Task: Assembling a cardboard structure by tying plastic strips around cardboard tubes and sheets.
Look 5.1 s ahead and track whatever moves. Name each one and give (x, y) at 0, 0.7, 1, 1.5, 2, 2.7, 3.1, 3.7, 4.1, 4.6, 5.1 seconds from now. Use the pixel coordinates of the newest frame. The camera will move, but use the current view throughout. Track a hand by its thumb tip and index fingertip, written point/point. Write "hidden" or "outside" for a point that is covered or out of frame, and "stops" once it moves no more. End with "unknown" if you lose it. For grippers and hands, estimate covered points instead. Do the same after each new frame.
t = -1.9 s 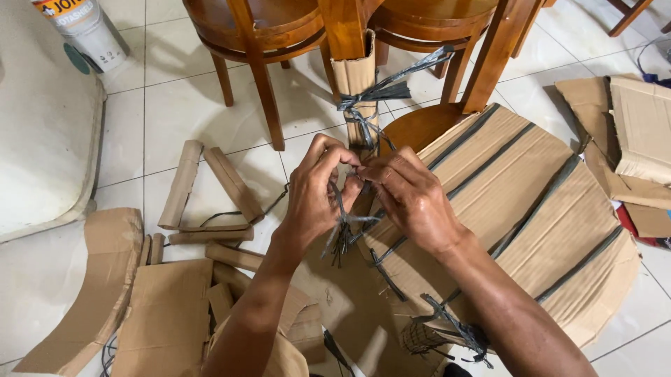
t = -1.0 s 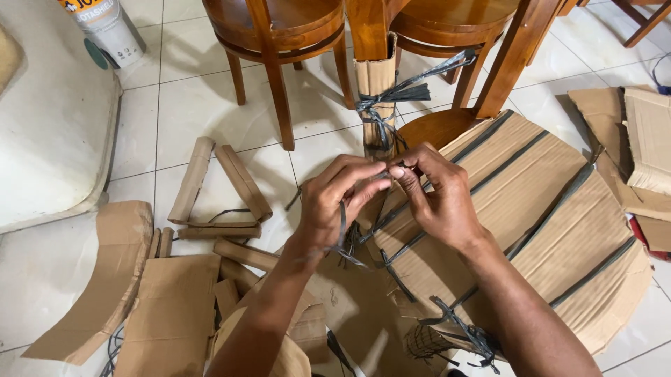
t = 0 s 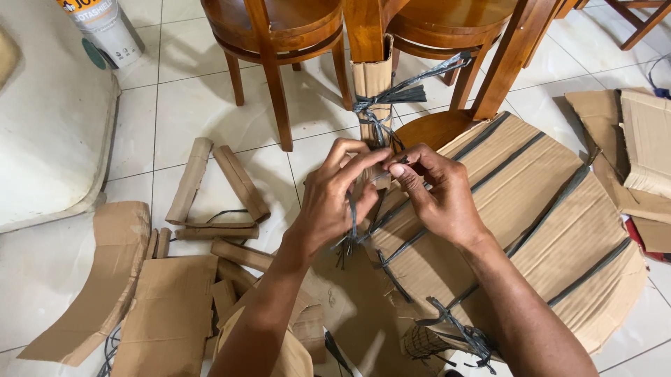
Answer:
dark grey plastic strip: (388, 163) (370, 183) (366, 181) (369, 171) (376, 170) (377, 167) (370, 170) (372, 167) (368, 174) (370, 168) (371, 170)
dark grey plastic strip: (352, 222) (346, 229) (343, 226) (336, 230) (346, 238) (353, 218) (336, 205) (341, 205) (311, 204) (340, 198) (341, 203)
left hand: (373, 178)/(387, 149) (376, 170)/(383, 159) (378, 170)/(386, 164) (371, 174)/(377, 171) (379, 180)/(380, 184) (365, 167)/(369, 169) (364, 175)/(363, 176) (360, 173)/(355, 171) (360, 176)/(362, 173) (366, 186)/(359, 177) (379, 180)/(375, 175)
right hand: (395, 167)/(396, 169) (381, 178)/(373, 177) (371, 181)/(365, 182) (381, 165)/(376, 160) (379, 164)/(371, 161) (383, 182)/(379, 185) (381, 185)/(376, 180) (393, 175)/(384, 179) (382, 183)/(376, 184) (383, 184)/(379, 188) (379, 178)/(376, 176)

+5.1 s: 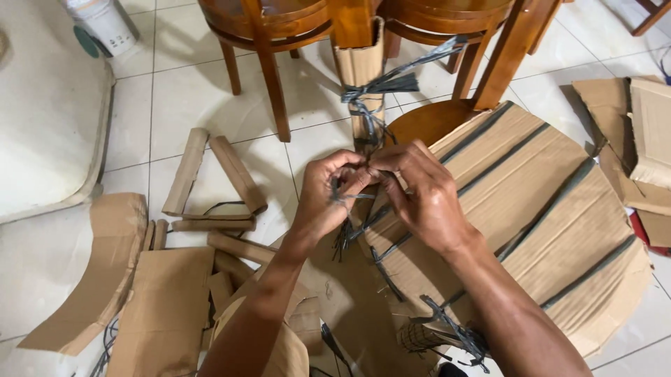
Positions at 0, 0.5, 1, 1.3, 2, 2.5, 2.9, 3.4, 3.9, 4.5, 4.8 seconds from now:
dark grey plastic strip: (368, 162) (369, 159) (365, 145) (371, 140) (370, 150) (366, 146) (367, 139) (364, 147) (362, 149) (365, 154) (373, 143)
dark grey plastic strip: (338, 196) (306, 170) (296, 178) (297, 158) (334, 214) (328, 213) (312, 189) (327, 233) (327, 219) (333, 205) (343, 198)
left hand: (376, 172)/(372, 167) (376, 165)/(373, 164) (340, 147)/(342, 147) (329, 132)/(335, 133) (363, 154)/(371, 144) (357, 153)/(359, 136) (353, 138)/(345, 137) (367, 166)/(362, 170) (371, 151)/(357, 138) (363, 145)/(369, 140) (368, 144)/(369, 141)
right hand: (375, 171)/(372, 169) (381, 169)/(379, 167) (403, 146)/(402, 149) (410, 139)/(412, 142) (384, 153)/(386, 143) (378, 149)/(370, 150) (381, 146)/(377, 147) (367, 144)/(368, 140) (371, 150)/(370, 155) (374, 150)/(371, 151) (384, 143)/(378, 141)

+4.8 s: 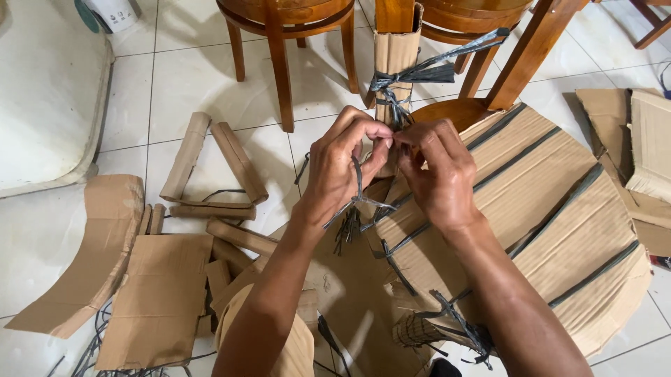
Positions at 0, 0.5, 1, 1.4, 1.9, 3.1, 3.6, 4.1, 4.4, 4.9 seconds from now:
dark grey plastic strip: (359, 191) (358, 187) (369, 188) (370, 188) (372, 181) (373, 151) (362, 138) (384, 169) (378, 178) (373, 183)
left hand: (388, 137)/(390, 134) (390, 139)/(393, 137) (380, 133)/(392, 134) (388, 133)/(389, 133) (373, 127)/(382, 128) (357, 139)/(361, 137) (355, 142)/(356, 127) (365, 165)/(371, 155) (366, 170)/(372, 167) (372, 178)/(377, 184)
right hand: (403, 137)/(398, 134) (400, 135)/(406, 138) (399, 136)/(403, 142) (401, 135)/(405, 140) (406, 133)/(408, 136) (395, 150)/(387, 140) (406, 150)/(402, 148) (401, 194)/(415, 197) (402, 205)/(402, 210) (378, 199)/(391, 211)

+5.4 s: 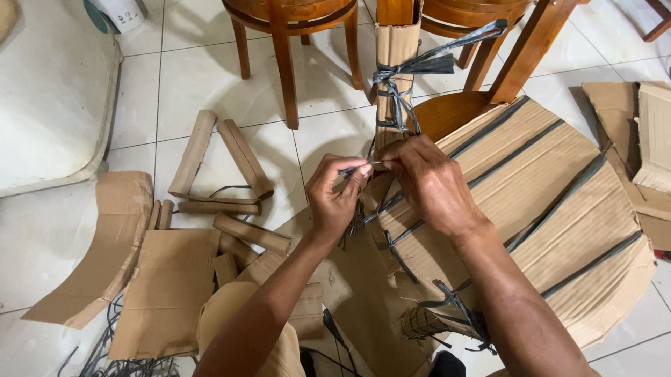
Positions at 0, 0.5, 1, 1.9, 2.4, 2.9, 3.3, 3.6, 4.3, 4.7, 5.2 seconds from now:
dark grey plastic strip: (372, 164) (371, 153) (374, 157) (383, 152) (390, 151) (402, 147) (395, 144) (392, 146) (394, 144) (392, 146) (399, 150)
left hand: (362, 164)/(363, 159) (367, 182)/(361, 182) (395, 180)/(391, 177) (377, 154)/(376, 156) (374, 149)/(379, 152) (375, 155)/(383, 157) (360, 140)/(364, 143) (360, 138)/(364, 142) (361, 140)/(366, 145) (360, 141)/(363, 145) (389, 164)/(396, 165)
right hand: (391, 164)/(390, 163) (400, 144)/(403, 141) (388, 160)/(385, 154) (396, 155)/(389, 151) (404, 144)/(404, 146) (438, 133)/(425, 145) (443, 122)/(424, 131) (423, 141)/(444, 139) (409, 138)/(409, 142) (401, 142)/(410, 153) (402, 141)/(407, 142)

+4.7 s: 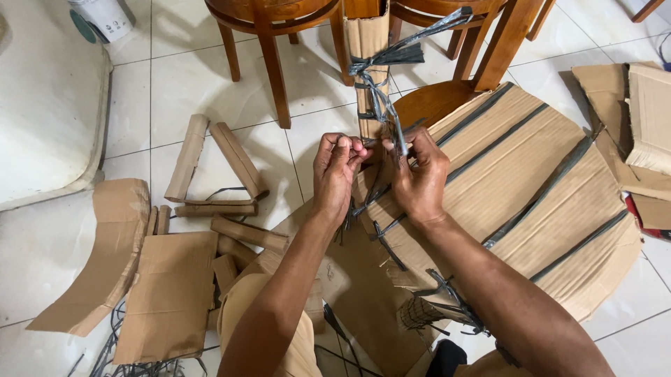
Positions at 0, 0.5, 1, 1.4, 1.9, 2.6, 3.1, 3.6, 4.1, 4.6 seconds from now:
left hand: (343, 139)/(347, 143) (372, 160)/(379, 161) (376, 162)/(383, 160) (354, 146)/(337, 122) (375, 156)/(357, 134) (362, 148)/(372, 150) (357, 135)/(365, 143) (370, 146)/(365, 149) (372, 146)/(372, 150) (373, 143)/(376, 144)
right hand: (382, 138)/(392, 149) (383, 138)/(388, 138) (380, 147)/(378, 151) (378, 149)/(381, 155) (376, 146)/(384, 154) (418, 119)/(403, 137) (418, 102)/(404, 118) (426, 112)/(427, 89) (388, 143)/(394, 156) (385, 152)/(383, 160)

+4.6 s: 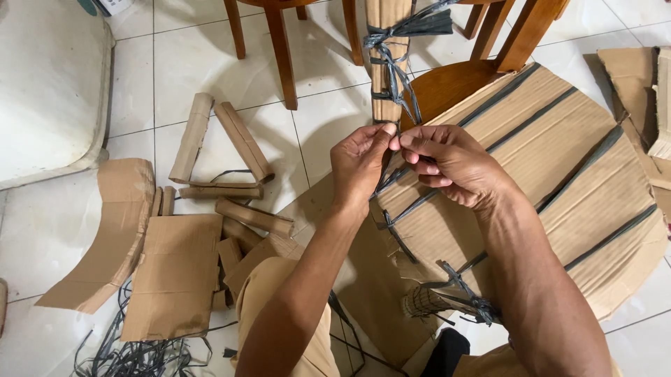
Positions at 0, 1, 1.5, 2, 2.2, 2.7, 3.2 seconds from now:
left hand: (390, 127)/(393, 128) (396, 126)/(394, 128) (396, 135)/(391, 132) (397, 132)/(400, 122) (399, 132)/(400, 126) (390, 126)/(391, 125) (353, 120)/(346, 105)
right hand: (403, 137)/(401, 145) (400, 129)/(400, 139) (405, 129)/(403, 139) (410, 118)/(406, 141) (408, 118)/(406, 138) (422, 115)/(417, 120) (464, 88)/(459, 90)

